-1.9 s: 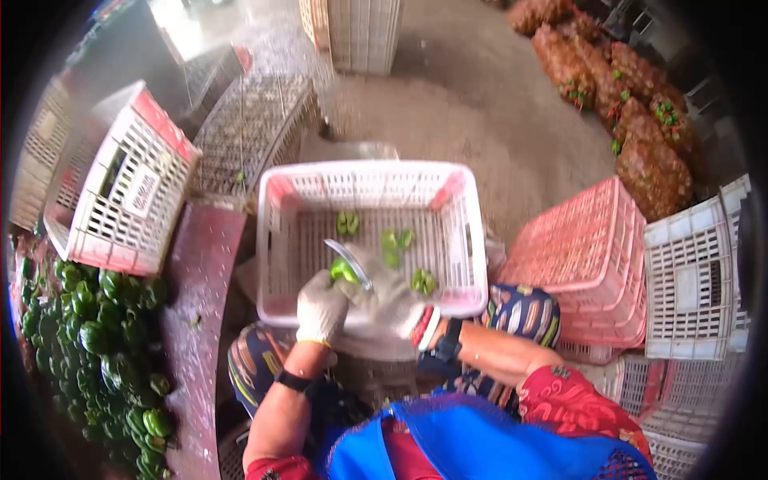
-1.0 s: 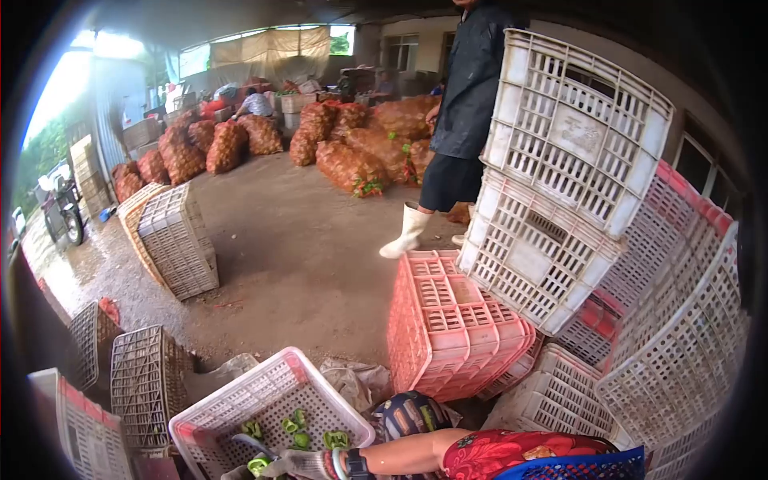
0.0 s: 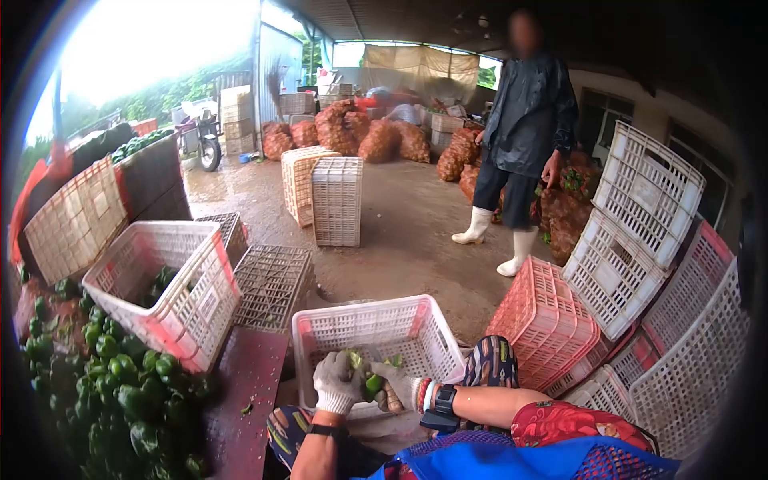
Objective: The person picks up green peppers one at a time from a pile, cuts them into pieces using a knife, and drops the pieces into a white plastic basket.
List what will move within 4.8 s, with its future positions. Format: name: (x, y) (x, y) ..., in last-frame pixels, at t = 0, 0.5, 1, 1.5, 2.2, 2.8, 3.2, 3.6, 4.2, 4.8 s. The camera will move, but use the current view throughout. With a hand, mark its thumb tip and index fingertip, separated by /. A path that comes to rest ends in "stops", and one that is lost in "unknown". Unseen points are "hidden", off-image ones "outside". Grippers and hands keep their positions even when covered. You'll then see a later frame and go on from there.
curved knife with wooden handle: (386, 386) (395, 339) (402, 363) (353, 364) (376, 362) (382, 351) (381, 342) (374, 349) (383, 346) (379, 354)
green bell pepper: outside outside outside (287, 383) (357, 358) (370, 356) (361, 352) (361, 359) (369, 361) (367, 366)
left hand: (363, 363)/(350, 361) (251, 410)/(257, 407) (182, 479)/outside (281, 389)/(284, 374) (359, 356)/(352, 359) (371, 356)/(360, 344) (361, 360)/(353, 360) (364, 364)/(360, 369) (364, 361)/(364, 359) (369, 367)/(364, 370)
right hand: (369, 362)/(368, 378) (383, 350)/(391, 359) (399, 374)/(407, 377) (353, 379)/(340, 366) (384, 365)/(376, 343) (376, 344)/(373, 360) (373, 346)/(368, 341) (362, 358)/(361, 355) (378, 351)/(372, 360) (370, 362)/(370, 360)

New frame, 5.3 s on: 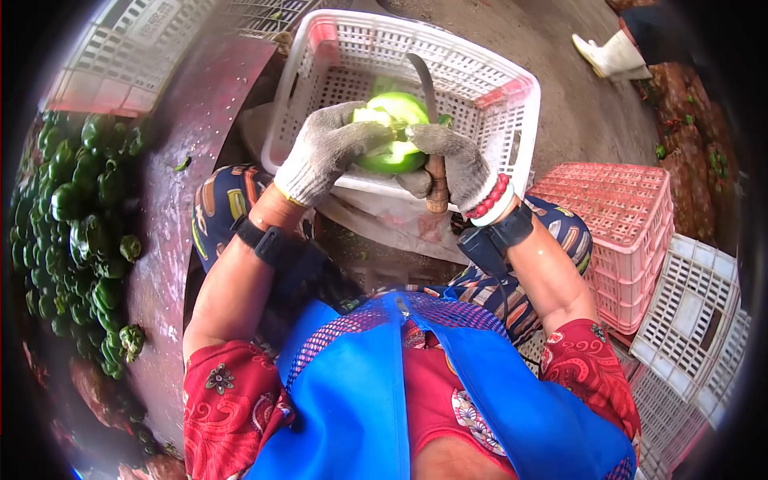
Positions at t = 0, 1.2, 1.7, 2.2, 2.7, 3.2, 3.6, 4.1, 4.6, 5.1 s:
curved knife with wooden handle: (433, 126) (461, 127) (377, 133) (440, 123) (408, 137) (410, 140) (443, 130) (442, 119) (453, 108) (444, 113)
green bell pepper: (131, 341) (128, 343) (130, 257) (400, 117) (371, 110) (390, 110) (338, 94) (393, 132) (330, 80) (405, 124)
left hand: (380, 128)/(386, 125) (126, 340)/(126, 353) (152, 270)/(124, 245) (398, 115)/(408, 103) (377, 120)/(353, 101) (392, 119)/(365, 94) (340, 103)/(322, 83) (393, 137)/(384, 107) (302, 78)/(324, 52) (396, 132)/(391, 90)
right hand: (412, 129)/(387, 147) (448, 100)/(440, 110) (369, 157)/(344, 143) (392, 159)/(420, 79) (406, 147)/(423, 86) (409, 158)/(441, 94) (414, 138)/(423, 107) (415, 118)/(390, 105) (423, 107)/(416, 98) (413, 117)/(415, 116)

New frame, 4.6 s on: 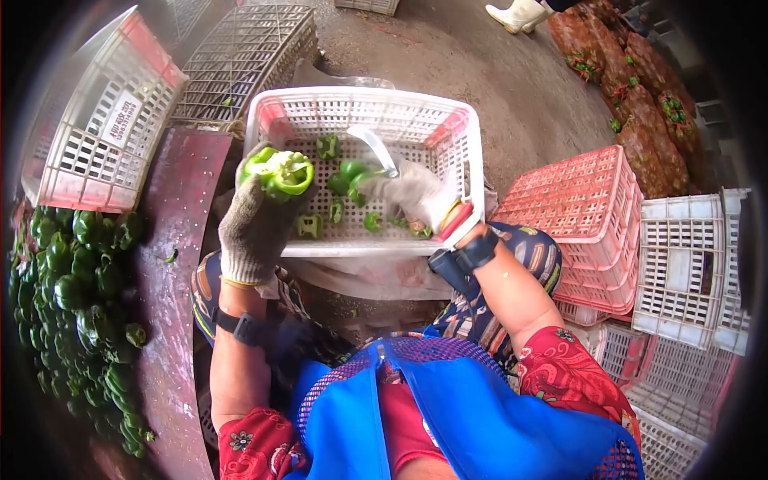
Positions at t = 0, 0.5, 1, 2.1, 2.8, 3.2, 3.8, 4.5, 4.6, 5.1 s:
curved knife with wooden handle: (389, 168) (382, 175) (386, 178) (385, 190) (376, 185) (361, 198) (352, 232) (364, 208) (367, 210) (361, 217)
green bell pepper: (277, 174) (351, 193) (355, 194) (350, 201) (350, 207) (332, 204) (338, 238) (332, 253) (334, 253) (338, 236)
left hand: (253, 180)/(268, 147) (344, 203)/(332, 166) (344, 199)/(337, 187) (348, 201)/(344, 191) (361, 215)/(342, 200) (320, 161)/(320, 168) (258, 334)/(263, 306) (311, 262)/(323, 250) (316, 256)/(329, 245) (326, 239)/(333, 246)
right hand: (361, 176)/(357, 166) (354, 188)/(359, 183) (357, 190)/(355, 204) (362, 199)/(355, 224) (355, 198)/(355, 219) (340, 196)/(318, 209) (343, 237)/(347, 226) (346, 224)/(328, 221) (346, 232)/(330, 221) (339, 244)/(338, 239)

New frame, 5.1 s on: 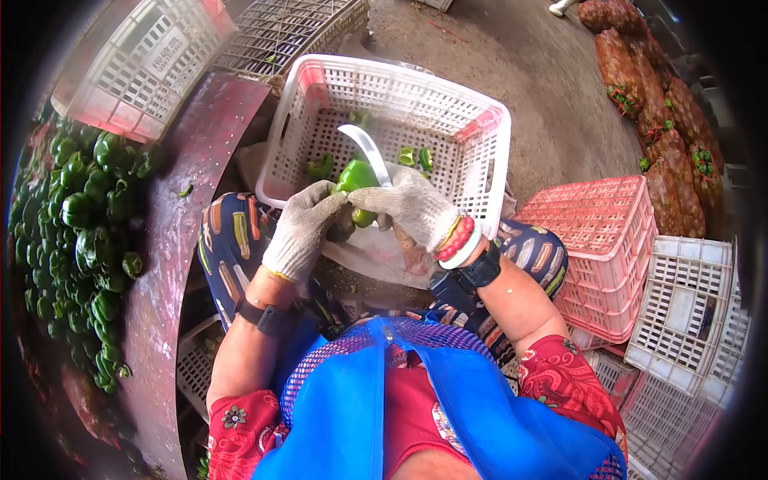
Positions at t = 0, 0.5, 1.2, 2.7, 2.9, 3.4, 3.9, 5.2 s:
curved knife with wooden handle: (383, 178) (388, 163) (341, 169) (370, 168) (341, 164) (369, 172) (357, 179) (387, 153)
green bell pepper: (356, 192) (356, 180) (310, 176) hidden hidden hidden hidden hidden
green bell pepper: (132, 264) (132, 264) (132, 264) (132, 264) (132, 264) (132, 264) (141, 272) (352, 178)
large green bell pepper: (96, 248) (96, 248) (96, 248) (111, 253) (116, 248) (122, 234) (128, 239) (128, 239)
left hand: (344, 192)/(349, 202) (339, 181)/(346, 184) (311, 195)/(317, 191) (111, 266)/(88, 267) (116, 260)/(94, 258) (107, 247)/(101, 250) (147, 272)/(144, 271) (335, 164)/(320, 156)
right hand: (356, 198)/(356, 196) (356, 170)/(361, 164) (314, 184)/(324, 183) (359, 157)/(353, 166) (331, 161)/(329, 166) (354, 162)/(352, 165) (341, 172)/(338, 180) (365, 173)/(357, 164)

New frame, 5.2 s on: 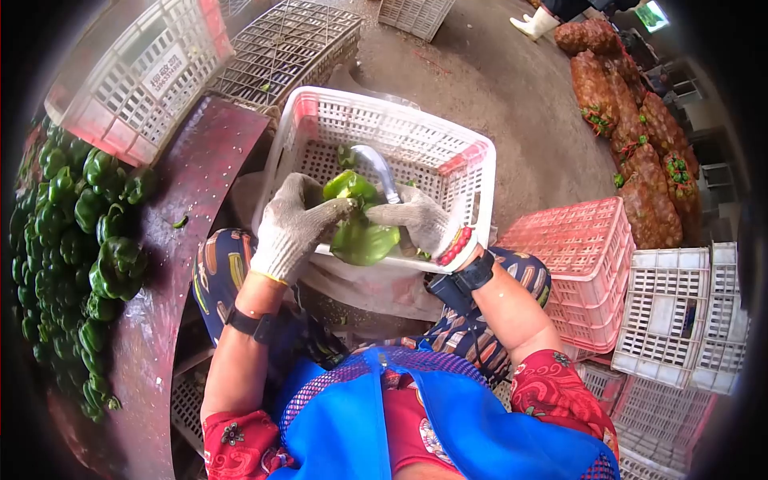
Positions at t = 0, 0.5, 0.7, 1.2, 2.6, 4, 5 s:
curved knife with wooden handle: (391, 194) (386, 196) (377, 200) (364, 209) (449, 228) (448, 198) (443, 197)
green bell pepper: (359, 218) (359, 201) (352, 201) (346, 197) (373, 215) hidden hidden
left hand: (343, 204)/(327, 196) (354, 203)/(350, 190) (354, 208)/(349, 195) (341, 197)/(338, 193) (293, 172)/(377, 174) (108, 379)/(98, 406) (162, 403)/(158, 403)
right hand: (371, 214)/(360, 204) (361, 205)/(366, 184) (364, 209)/(363, 192) (359, 205)/(359, 188) (418, 233)/(412, 196) (452, 171)/(436, 178) (439, 176)/(420, 179)

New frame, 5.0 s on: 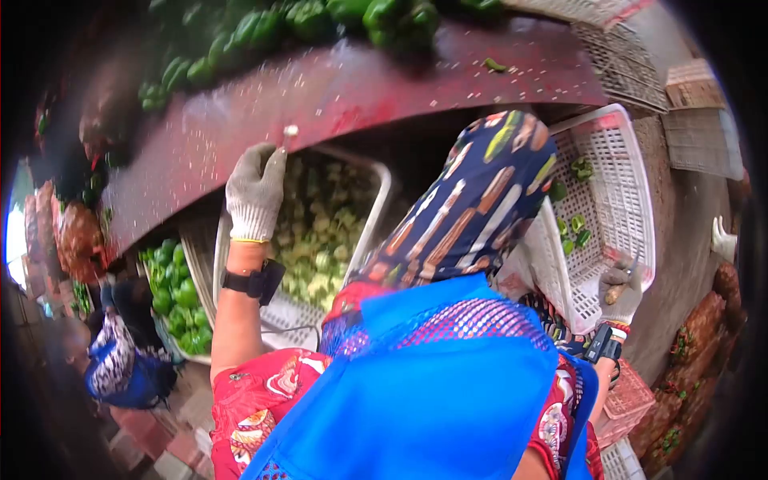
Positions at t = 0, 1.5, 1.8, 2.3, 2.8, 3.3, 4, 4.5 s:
curved knife with wooden handle: (624, 278) (637, 269) (641, 269) (648, 264) (629, 257) (612, 252) (600, 248) (612, 282)
large green bell pepper: (402, 22) (496, 26) (595, 52) (646, 211) (619, 219) (628, 222) (609, 215) (623, 153)
left hand: (282, 153)/(272, 148) (506, 38)/outside (589, 35)/(579, 34) (649, 205)/(645, 195) (624, 231)/(613, 186) (624, 240)/(625, 187) (610, 221)/(607, 178) (628, 140)/(619, 133)
right hand: (636, 266)/(625, 252) (639, 262)/(631, 259) (641, 259)/(624, 252) (638, 261)/(667, 247) (621, 261)/(659, 246) (605, 260)/(640, 245) (592, 267)/(620, 249) (603, 277)/(606, 267)

